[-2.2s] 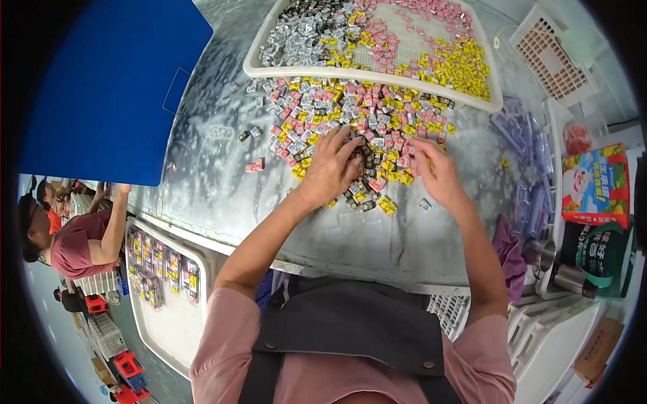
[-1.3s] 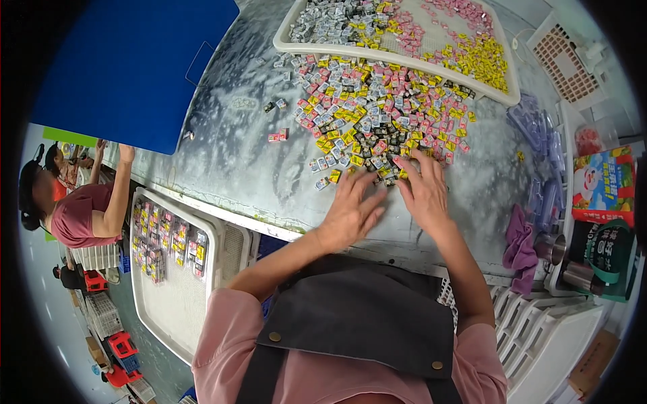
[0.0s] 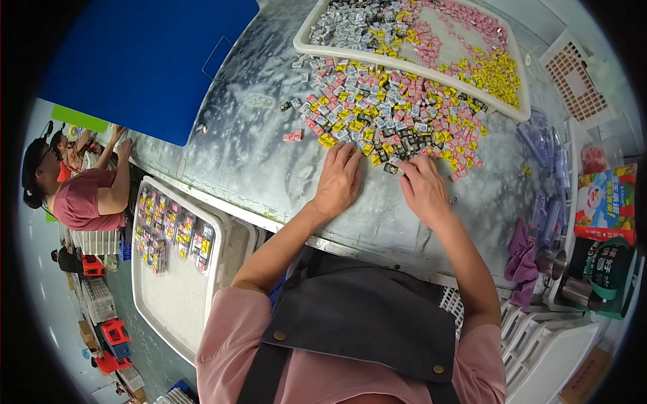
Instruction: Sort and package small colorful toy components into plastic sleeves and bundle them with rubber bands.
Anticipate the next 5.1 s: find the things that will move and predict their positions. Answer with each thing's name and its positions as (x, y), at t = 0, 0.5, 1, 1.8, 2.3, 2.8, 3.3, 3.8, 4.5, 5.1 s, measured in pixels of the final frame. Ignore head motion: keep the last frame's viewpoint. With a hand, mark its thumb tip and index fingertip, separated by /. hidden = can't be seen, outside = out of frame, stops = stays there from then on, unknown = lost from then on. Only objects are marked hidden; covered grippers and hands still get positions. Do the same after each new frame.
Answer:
left hand: (359, 173)/(361, 150) (369, 174)/(375, 157) (372, 179)/(379, 163) (383, 185)/(384, 172) (382, 186)/(390, 174) (381, 175)/(387, 160) (388, 176)/(389, 161) (384, 180)/(389, 167) (391, 167)/(396, 156) (395, 168)/(393, 161)
right hand: (403, 178)/(403, 168) (405, 182)/(408, 175) (410, 192)/(416, 177) (410, 190)/(409, 173) (392, 193)/(395, 175) (395, 186)/(400, 174) (403, 179)/(407, 167) (403, 144)/(408, 139) (422, 190)/(424, 177) (428, 150)/(431, 141)

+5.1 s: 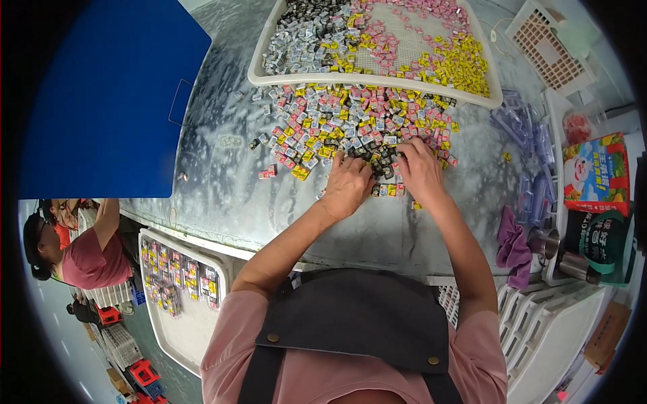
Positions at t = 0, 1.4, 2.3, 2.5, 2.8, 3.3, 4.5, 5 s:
clear plastic sleeve: hidden (383, 221) (383, 221) (379, 233) stops
long row of colorful toy pieces: (385, 190) (385, 190) (385, 190) (385, 190) (385, 190) (381, 188) (379, 206) (374, 231)
left hand: (371, 183)/(369, 176) (323, 191)/(323, 174) (354, 236)/(356, 218) (355, 249)/(356, 233) (355, 224)/(353, 212) (365, 195)/(371, 180) (361, 212)/(369, 198) (356, 235)/(365, 222)
right hand: (401, 159)/(403, 149) (446, 198)/(448, 192) (402, 233)/(408, 218) (391, 248)/(400, 236) (403, 213)/(411, 203) (396, 200)/(398, 184) (394, 216)/(396, 203) (387, 242)/(385, 228)

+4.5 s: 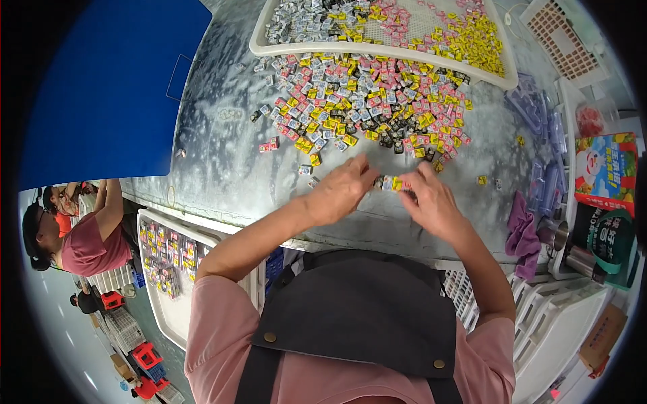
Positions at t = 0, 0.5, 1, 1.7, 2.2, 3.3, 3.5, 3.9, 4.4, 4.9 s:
long row of colorful toy pieces: (387, 183) (381, 209) (379, 208) (379, 207) (380, 213) stops
short row of colorful toy pieces: hidden hidden hidden hidden hidden (394, 166) (392, 172) (391, 172) (385, 190) (380, 201)
left hand: (368, 189)/(377, 174) (362, 213)/(371, 200) (350, 216)/(363, 203) (360, 235)/(368, 203) (385, 173)/(385, 146) (371, 145)/(370, 139) (384, 184)/(389, 173) (380, 178)/(384, 162) (376, 198)/(384, 184) (369, 209)/(376, 199)
right hand: (403, 194)/(405, 180) (394, 222)/(393, 206) (404, 223)/(402, 208) (392, 245)/(393, 210) (408, 165)/(403, 146) (396, 175)/(400, 160) (395, 180)/(398, 163) (397, 182)/(397, 163) (389, 197)/(390, 183) (387, 208)/(384, 196)

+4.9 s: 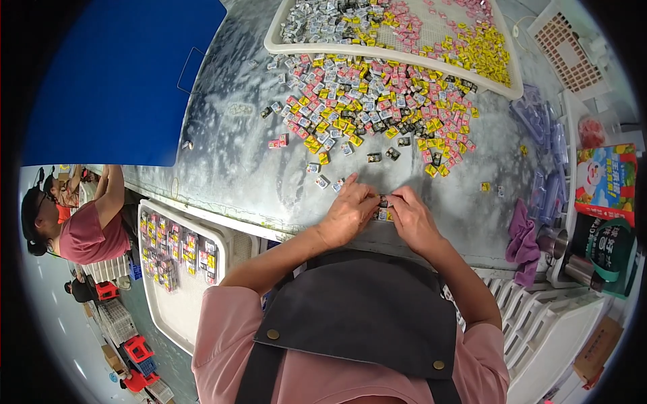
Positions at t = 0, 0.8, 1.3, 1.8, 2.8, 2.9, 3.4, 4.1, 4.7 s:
clear plastic sleeve: (383, 213) (385, 210) (386, 220) (364, 230) (239, 177) (237, 169) stops
long row of colorful toy pieces: (383, 215) (385, 214) (386, 224) (367, 236) (244, 178) (241, 169) stops
short row of colorful toy pieces: (384, 202) (386, 201) (383, 210) (360, 221) (235, 171) (231, 163) stops
left hand: (373, 210)/(380, 201) (375, 224)/(383, 198) (378, 236)/(389, 209) (360, 244)/(368, 222) (258, 189)/(245, 172) (252, 180)/(236, 163) (278, 116)/(260, 105) (331, 133)/(321, 117) (341, 169)/(327, 143)
right hand: (391, 209)/(388, 198) (404, 212)/(399, 193) (414, 199)/(410, 186) (320, 189)/(304, 173) (391, 169)/(384, 156) (408, 185)/(402, 173) (448, 208)/(450, 195) (521, 199)/(529, 199) (539, 200)/(541, 202)

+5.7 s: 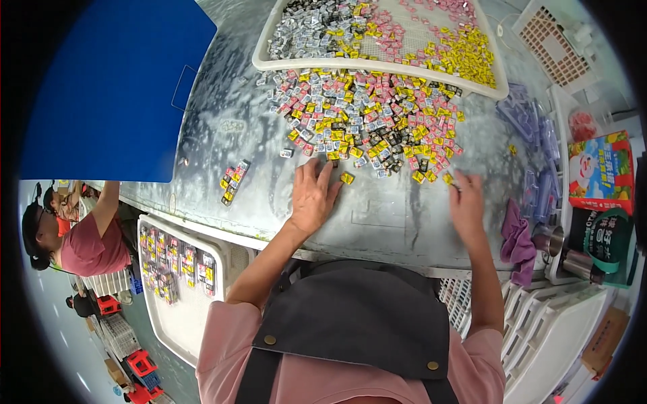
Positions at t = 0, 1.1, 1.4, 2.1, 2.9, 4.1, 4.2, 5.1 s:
left hand: (336, 184)/(331, 163) (358, 170)/(357, 155) (361, 175)/(362, 159) (339, 176)/(345, 151) (357, 177)/(357, 160) (357, 176)/(362, 157) (358, 176)/(365, 157) (360, 182)/(368, 166)
right hand: (455, 188)/(457, 173) (389, 169)/(388, 159) (382, 175)/(379, 163) (377, 187)/(385, 185) (396, 182)/(408, 177) (400, 176)/(403, 162) (397, 176)/(400, 162) (389, 180)/(386, 167)

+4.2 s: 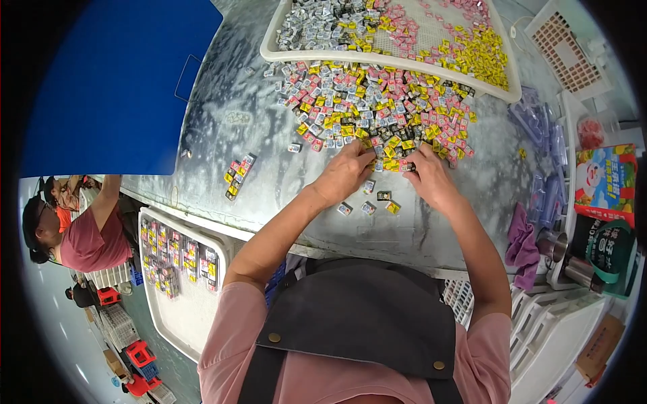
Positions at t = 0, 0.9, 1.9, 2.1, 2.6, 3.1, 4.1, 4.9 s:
long row of colorful toy pieces: (389, 165) (387, 168) (381, 233) (381, 235) (383, 226) (375, 225) stops
left hand: (368, 173)/(376, 154) (369, 179)/(378, 164) (366, 241)/(375, 227) (362, 240)/(371, 225) (362, 229)/(368, 218) (351, 235)/(363, 224) (357, 180)/(362, 166) (360, 181)/(361, 174)
right hand: (408, 174)/(411, 161) (399, 179)/(397, 165) (395, 238)/(395, 229) (398, 238)/(397, 228) (406, 233)/(405, 222) (390, 243)/(385, 227) (391, 196)/(394, 181) (398, 194)/(399, 175)

